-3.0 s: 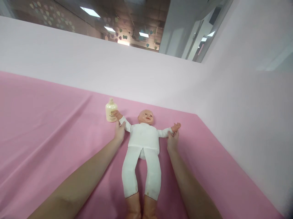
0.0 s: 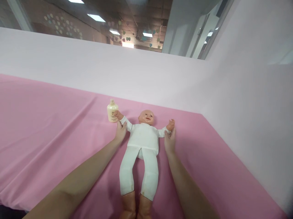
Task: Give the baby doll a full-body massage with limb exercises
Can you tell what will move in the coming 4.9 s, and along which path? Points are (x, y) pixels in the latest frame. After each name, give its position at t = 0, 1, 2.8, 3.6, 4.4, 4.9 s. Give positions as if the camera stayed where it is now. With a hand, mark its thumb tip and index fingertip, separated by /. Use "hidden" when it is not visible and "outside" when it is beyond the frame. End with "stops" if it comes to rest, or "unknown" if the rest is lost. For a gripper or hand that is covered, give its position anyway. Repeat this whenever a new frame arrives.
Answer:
right hand: (165, 130)/(172, 122) (171, 132)/(179, 129) (161, 132)/(163, 124) (168, 131)/(175, 127) (158, 135)/(155, 127) (162, 132)/(166, 124)

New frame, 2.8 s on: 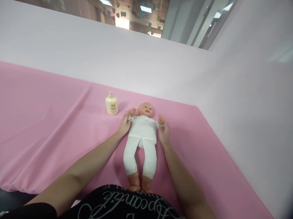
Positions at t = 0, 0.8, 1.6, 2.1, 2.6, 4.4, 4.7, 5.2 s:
right hand: (160, 125)/(162, 117) (167, 123)/(172, 119) (157, 127)/(154, 120) (160, 124)/(164, 117) (168, 124)/(175, 120) unknown

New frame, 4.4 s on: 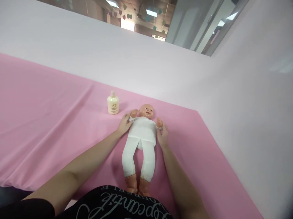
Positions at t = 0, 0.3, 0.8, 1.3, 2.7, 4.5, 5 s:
left hand: (133, 120)/(133, 112) (132, 123)/(138, 116) (126, 115)/(124, 111) (127, 115)/(124, 109) unknown

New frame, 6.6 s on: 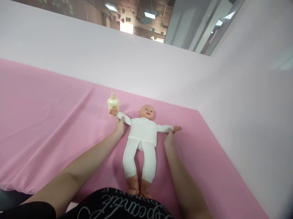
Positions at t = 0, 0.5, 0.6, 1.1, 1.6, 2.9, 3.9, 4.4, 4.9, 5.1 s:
left hand: (124, 116)/(122, 114) (134, 120)/(134, 112) (135, 121)/(136, 113) (131, 117)/(131, 111) (121, 114)/(119, 109) unknown
right hand: (169, 127)/(177, 122) (159, 129)/(160, 120) (158, 129)/(158, 121) (162, 127)/(171, 119) (171, 128)/(179, 123) (171, 127)/(177, 124) (163, 126)/(169, 119) (169, 126)/(175, 121) (154, 130)/(153, 122) (156, 129)/(156, 121)

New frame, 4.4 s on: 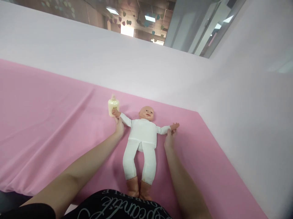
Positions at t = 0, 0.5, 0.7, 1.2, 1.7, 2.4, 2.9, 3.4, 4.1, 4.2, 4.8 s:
right hand: (169, 128)/(175, 123) (154, 131)/(153, 124) (156, 130)/(156, 123) (169, 128)/(176, 123) (163, 128)/(170, 121) (164, 127)/(170, 120) (170, 130)/(176, 126) unknown

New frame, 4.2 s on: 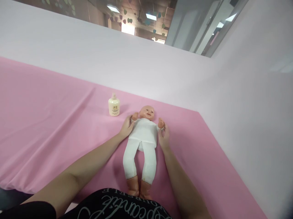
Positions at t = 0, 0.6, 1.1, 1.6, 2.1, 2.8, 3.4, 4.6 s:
left hand: (135, 120)/(134, 115) (120, 115)/(119, 114) (138, 124)/(137, 118) (139, 125)/(140, 120) (131, 118)/(129, 114) (121, 115)/(120, 114) (139, 124)/(138, 118) (119, 116)/(119, 117)
right hand: (160, 128)/(163, 121) (172, 130)/(178, 126) (158, 129)/(161, 123) (156, 131)/(155, 123) (164, 128)/(168, 122) (171, 129)/(177, 125) (155, 130)/(156, 124) (171, 129)/(175, 126)

